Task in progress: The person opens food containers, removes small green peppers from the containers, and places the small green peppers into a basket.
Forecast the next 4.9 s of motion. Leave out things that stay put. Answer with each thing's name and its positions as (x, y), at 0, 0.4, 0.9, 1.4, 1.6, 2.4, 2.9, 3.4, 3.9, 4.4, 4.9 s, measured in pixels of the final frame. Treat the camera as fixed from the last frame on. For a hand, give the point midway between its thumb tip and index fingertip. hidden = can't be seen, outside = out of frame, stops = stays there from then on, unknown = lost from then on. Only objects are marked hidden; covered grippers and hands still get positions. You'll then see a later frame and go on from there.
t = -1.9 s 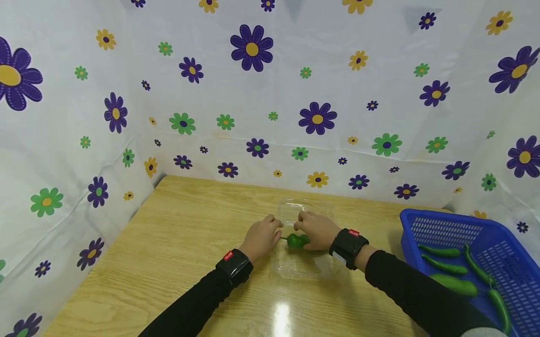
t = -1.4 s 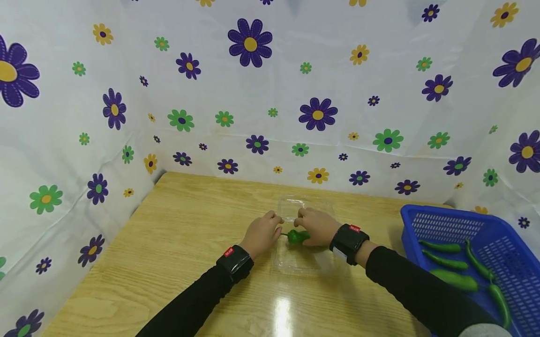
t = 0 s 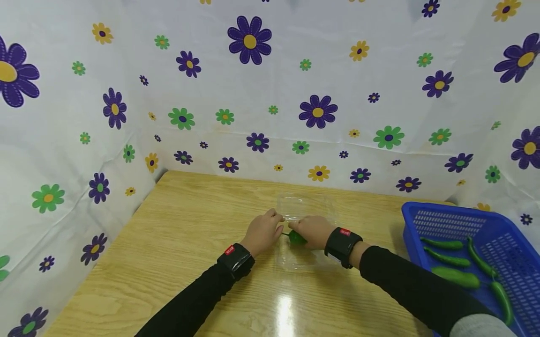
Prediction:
thick dark green pepper with stem: (301, 239) (303, 243) (303, 244) (302, 248) (302, 248) (302, 250) (303, 245) (310, 238) (334, 223) (382, 210) (431, 219)
right hand: (288, 234) (291, 236) (293, 240) (292, 241) (292, 241) (292, 242) (291, 239) (297, 235) (317, 222) (360, 211) (402, 219)

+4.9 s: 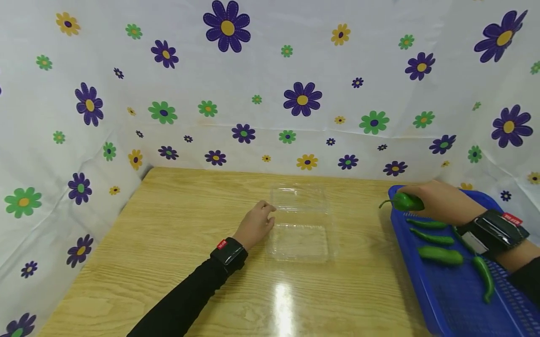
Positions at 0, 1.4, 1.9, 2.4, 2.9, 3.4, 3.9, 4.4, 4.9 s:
thick dark green pepper with stem: (414, 203) (465, 246) (458, 256) (454, 261) (449, 271) (446, 274) stops
right hand: (387, 205) (437, 243) (432, 249) (429, 259) (425, 269) (422, 271) (423, 274) stops

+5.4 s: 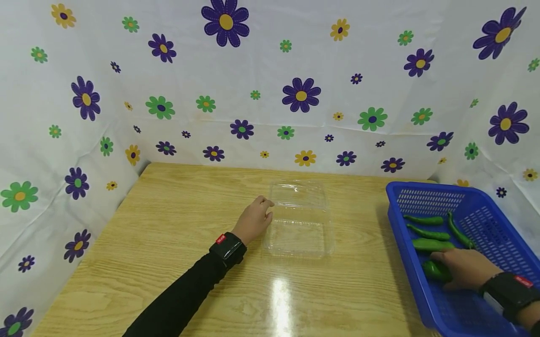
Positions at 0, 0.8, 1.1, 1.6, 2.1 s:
right hand: (417, 269) (400, 223) (371, 209) (324, 202) (303, 192)

